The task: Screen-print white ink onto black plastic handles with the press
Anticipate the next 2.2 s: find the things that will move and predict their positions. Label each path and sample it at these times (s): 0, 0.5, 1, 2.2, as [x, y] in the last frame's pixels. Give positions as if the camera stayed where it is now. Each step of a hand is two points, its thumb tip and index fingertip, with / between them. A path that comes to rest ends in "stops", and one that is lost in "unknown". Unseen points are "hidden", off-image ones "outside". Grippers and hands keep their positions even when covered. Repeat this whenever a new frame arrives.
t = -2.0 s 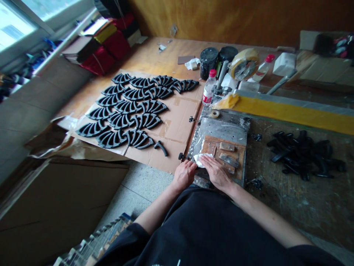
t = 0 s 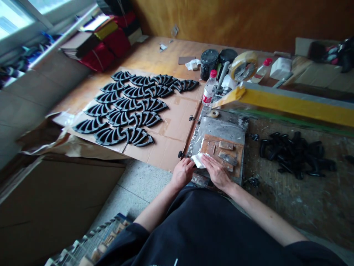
white wiping tissue: [199, 160] [204, 165] [288, 176] hidden
black plastic handle: [192, 162] [199, 158] [269, 154] hidden
screen-printing frame with yellow edge: [293, 102] [293, 102] [293, 102] [317, 168]
left hand: [195, 167]/[194, 168] [195, 167]/[194, 167] [256, 159]/[257, 149] [222, 168]/[229, 168]
right hand: [209, 166]/[200, 158] [212, 170]/[203, 164] [294, 180]/[291, 173] [292, 139]/[289, 134]

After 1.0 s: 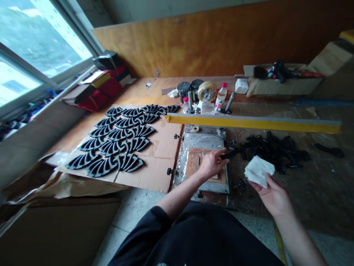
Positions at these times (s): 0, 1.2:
screen-printing frame with yellow edge: [252, 123] [220, 156]
left hand: [227, 161]/[227, 152] [184, 170]/[191, 170]
right hand: [263, 173]/[261, 168] [249, 139]/[249, 135]

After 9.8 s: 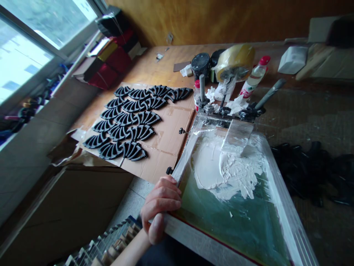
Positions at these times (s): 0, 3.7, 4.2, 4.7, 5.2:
screen-printing frame with yellow edge: [230, 188] hidden [255, 179] [255, 193] [239, 212]
red-capped solvent bottle: [253, 79] [253, 79] [255, 81] [284, 72] [311, 127]

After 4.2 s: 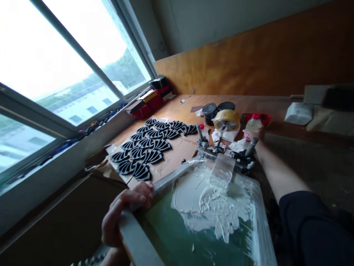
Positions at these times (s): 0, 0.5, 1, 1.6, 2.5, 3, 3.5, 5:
screen-printing frame with yellow edge: [202, 218] [197, 230] [178, 241] [171, 238] [192, 199] [185, 215] [169, 237] [165, 239]
red-capped solvent bottle: [252, 130] [270, 130] [259, 185] [237, 195] [247, 141] [249, 127] stops
clear plastic squeegee: [222, 171] [222, 171] [222, 171] [222, 171] [222, 171] [222, 171] [223, 179] [207, 193]
left hand: [118, 210]/[143, 207] [117, 211]/[142, 210] [118, 223]/[140, 224] [120, 223]/[140, 226] [114, 183]/[140, 190] [116, 196]/[139, 203] [125, 233]/[140, 238] [127, 237]/[138, 243]
right hand: [244, 130]/[257, 124] [259, 128]/[268, 120] [256, 194]/[253, 161] [248, 204]/[235, 178] unknown

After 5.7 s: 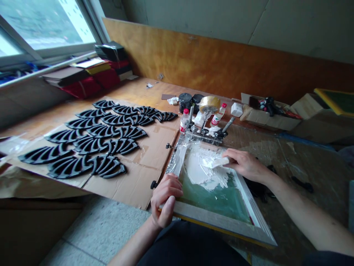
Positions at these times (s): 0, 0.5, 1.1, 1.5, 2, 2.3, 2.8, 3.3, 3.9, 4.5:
clear plastic squeegee: [219, 161] [204, 149] [201, 153] [201, 153] [200, 152] [216, 152] [203, 147] [202, 153] stops
right hand: [222, 165]/[222, 163] [206, 153]/[207, 151] [205, 156]/[206, 153] [206, 158]/[207, 155] [206, 155]/[206, 152] [219, 155]/[219, 153] [205, 151]/[206, 149] [207, 156]/[207, 152] [210, 156]/[210, 153] [210, 157]/[210, 157]

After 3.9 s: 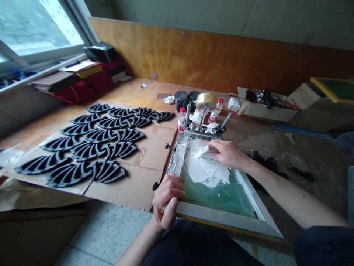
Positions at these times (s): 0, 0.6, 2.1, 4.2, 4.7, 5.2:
screen-printing frame with yellow edge: [215, 180] [215, 178] [215, 180] hidden hidden [247, 154]
clear plastic squeegee: [204, 151] [203, 153] [196, 147] [205, 130] stops
right hand: [210, 154]/[209, 151] [210, 155]/[210, 154] [201, 150]/[201, 148] [270, 175]/[267, 173] unknown

